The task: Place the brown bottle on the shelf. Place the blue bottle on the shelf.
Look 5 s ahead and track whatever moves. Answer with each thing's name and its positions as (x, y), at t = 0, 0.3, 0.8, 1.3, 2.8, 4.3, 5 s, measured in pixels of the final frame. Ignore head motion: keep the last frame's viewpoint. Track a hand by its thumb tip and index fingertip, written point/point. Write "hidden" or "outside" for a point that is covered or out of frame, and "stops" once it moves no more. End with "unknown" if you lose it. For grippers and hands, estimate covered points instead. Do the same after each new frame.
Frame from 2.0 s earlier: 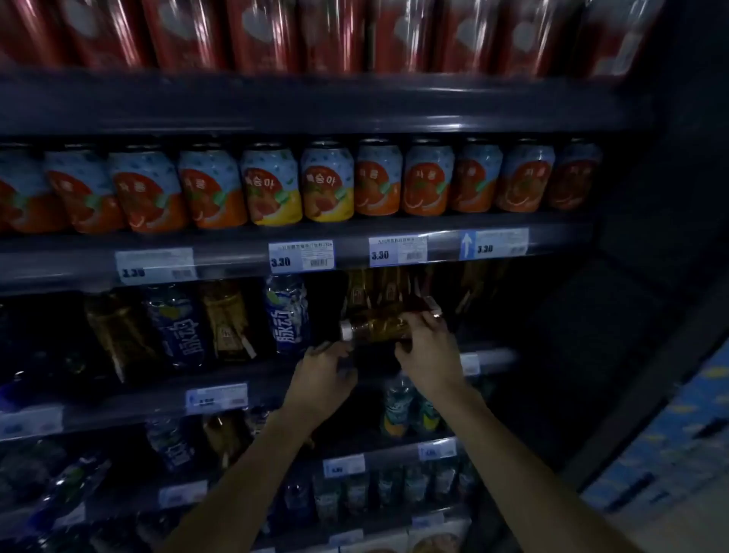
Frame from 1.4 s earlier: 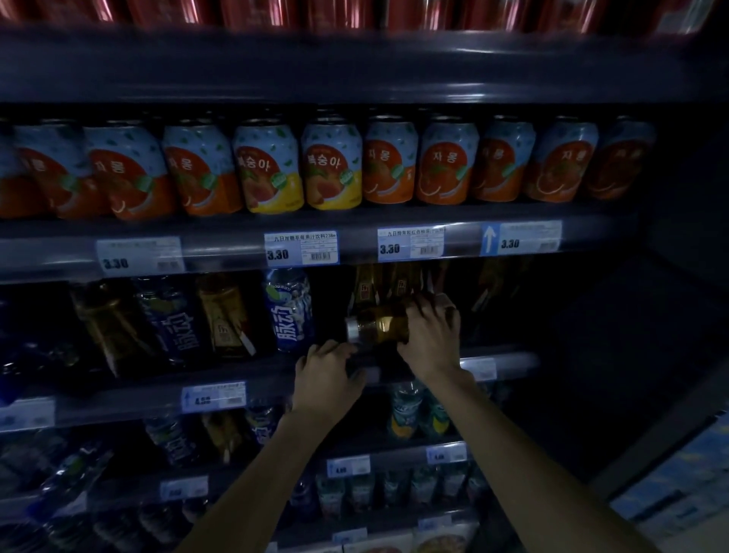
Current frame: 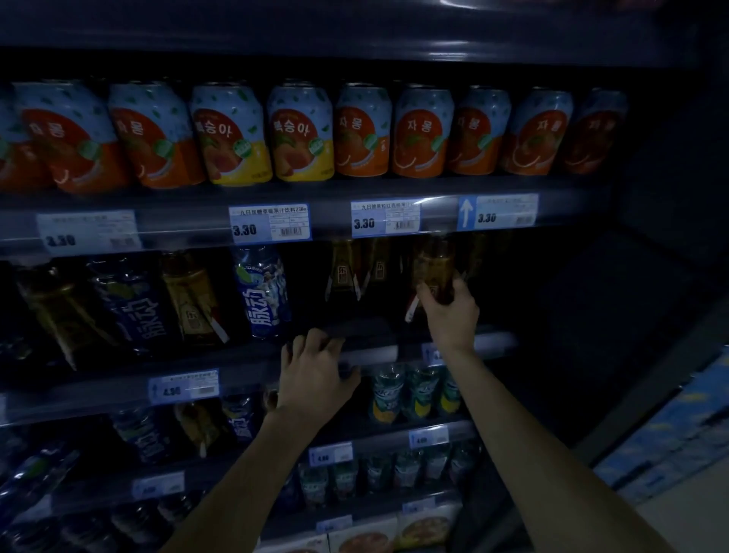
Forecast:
brown drink bottle: (433, 274) (432, 277) (426, 268) (422, 263) (363, 273) hidden hidden
blue drink bottle: (11, 348) (11, 348) (11, 348) (11, 348) (11, 348) outside outside
left hand: (356, 364)/(340, 334) (355, 364)/(341, 334) (365, 356)/(347, 334) (364, 352)/(348, 335) (95, 378)/(82, 345) outside outside
right hand: (420, 283)/(430, 281) (412, 295)/(449, 282) (408, 296)/(444, 275) (408, 285)/(441, 264) (141, 352)/(180, 315) (31, 413)/(70, 379) (20, 412)/(65, 381)

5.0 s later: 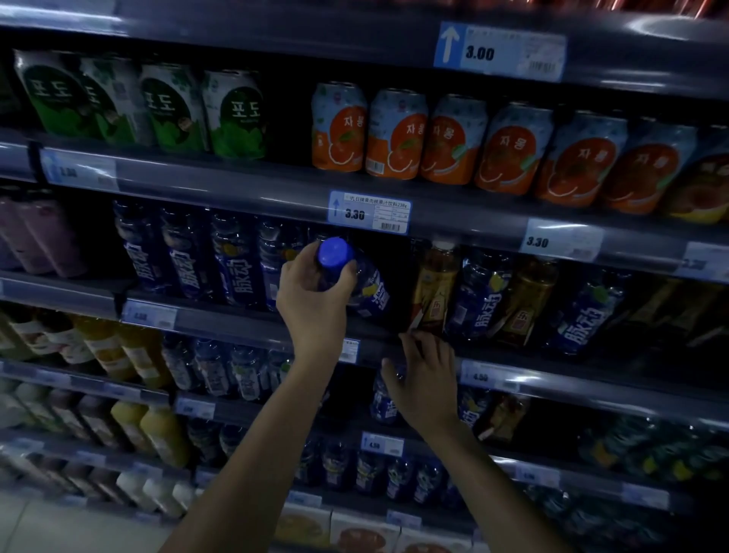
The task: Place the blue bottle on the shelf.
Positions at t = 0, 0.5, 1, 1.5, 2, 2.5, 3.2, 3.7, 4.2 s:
blue drink bottle: (355, 279) (367, 277) (381, 278) (385, 277) stops
left hand: (350, 263)/(326, 244) (363, 237)/(337, 227) (389, 243)/(361, 235) (392, 275)/(363, 255) (395, 299)/(357, 273) (380, 305)/(350, 278) (383, 313)/(353, 282) (379, 312)/(357, 286) (366, 318)/(350, 296)
right hand: (389, 360)/(405, 343) (389, 363)/(406, 339) (388, 365)/(407, 337) (386, 372)/(403, 337) stops

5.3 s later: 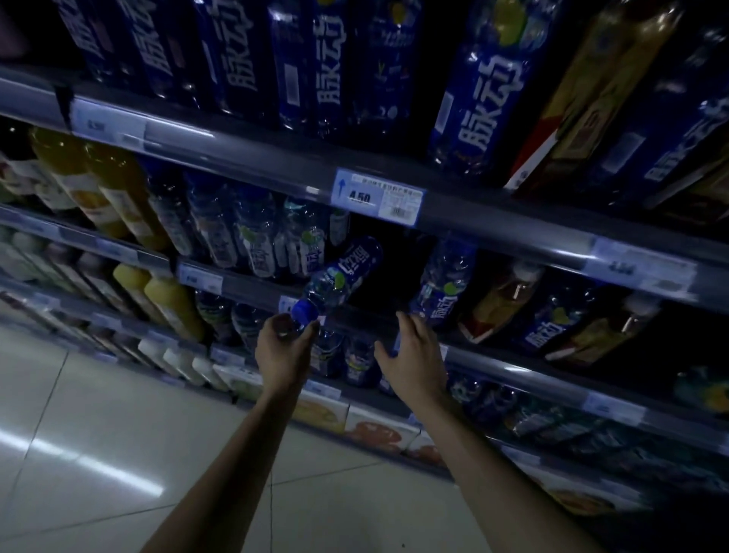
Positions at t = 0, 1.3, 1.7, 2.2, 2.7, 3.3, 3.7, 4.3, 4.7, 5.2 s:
blue drink bottle: (339, 277) (358, 275) (372, 264) (382, 263) stops
left hand: (317, 320)/(296, 321) (358, 265)/(333, 241) (383, 246)/(356, 229) (406, 271)/(368, 230) (390, 284)/(362, 256) (382, 293)/(374, 272) (384, 296)/(368, 270) (377, 294)/(366, 274) (381, 293)/(372, 276) (383, 293)/(375, 277)

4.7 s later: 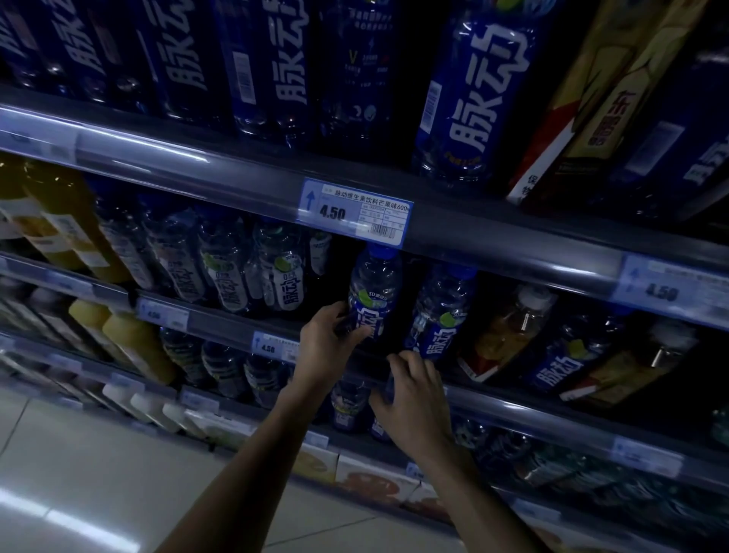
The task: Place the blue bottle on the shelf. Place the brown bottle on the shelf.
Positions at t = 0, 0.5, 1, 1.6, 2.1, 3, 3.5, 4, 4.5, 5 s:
left hand: (369, 326)/(358, 307) (370, 326)/(361, 308) (369, 328)/(357, 308) (362, 339)/(346, 312) (387, 363)/(372, 331) (517, 370)/(485, 329) (516, 355)/(485, 317) (512, 357)/(483, 317) (523, 354)/(481, 323) (538, 375)/(488, 326)
right hand: (370, 385)/(389, 352) (374, 388)/(389, 352) (373, 388)/(389, 351) (374, 390)/(390, 353) (424, 396)/(443, 355) (587, 411)/(624, 390) (588, 381)/(648, 370) (582, 378)/(648, 365) (575, 376)/(636, 368) (593, 397)/(658, 382)

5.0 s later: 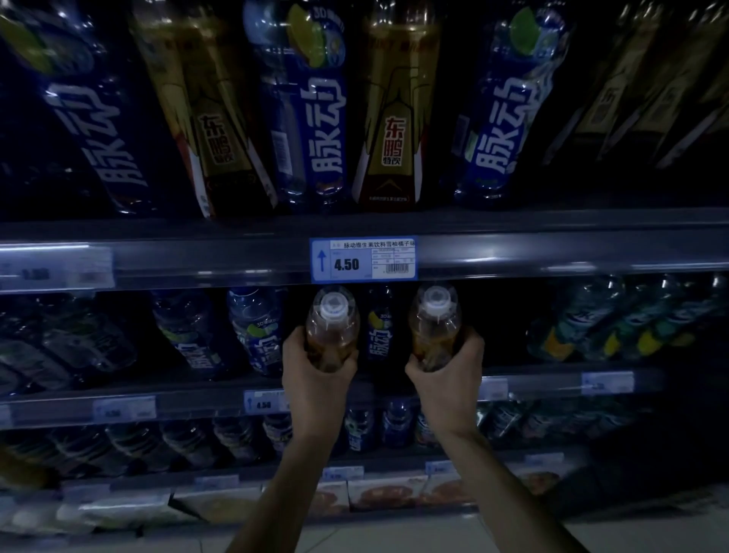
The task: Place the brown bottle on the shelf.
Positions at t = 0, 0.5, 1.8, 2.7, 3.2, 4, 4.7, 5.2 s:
brown drink bottle: (331, 331) (337, 349) (628, 121) (648, 106) (669, 112) outside outside outside
brown drink bottle: (435, 330) (482, 344) outside outside outside outside outside outside
left hand: (355, 354)/(306, 324) (367, 389)/(314, 340) (704, 159)/(587, 119) (715, 115)/(602, 90) (727, 151)/(624, 98) outside/(713, 131) outside outside
right hand: (407, 356)/(450, 327) (429, 387)/(505, 348) outside outside (727, 160)/outside outside outside outside

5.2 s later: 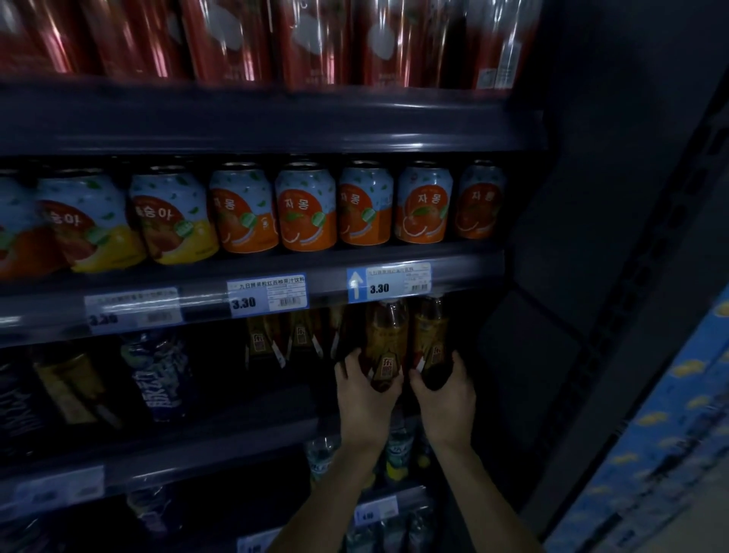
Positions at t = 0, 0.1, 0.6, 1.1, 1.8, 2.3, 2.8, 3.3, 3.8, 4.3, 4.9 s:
brown drink bottle: outside outside outside outside outside outside outside outside outside outside (60, 428)
brown drink bottle: (77, 388) (77, 388) (77, 388) (77, 388) (83, 385) (104, 375) (101, 374) (104, 377) (90, 393) (74, 406) (189, 410)
left hand: (403, 372)/(363, 347) (402, 372)/(360, 346) (330, 386)/(294, 364) (84, 435)/(45, 424) outside outside outside outside outside outside (98, 466)/(47, 437)
right hand: (410, 367)/(439, 351) (410, 369)/(441, 351) (358, 382)/(392, 359) (130, 422)/(182, 382) (36, 420)/(95, 384) (53, 407)/(117, 372) (47, 407)/(114, 371) (49, 411)/(112, 374) (36, 437)/(89, 393) (16, 457)/(79, 402) (140, 462)/(192, 411)

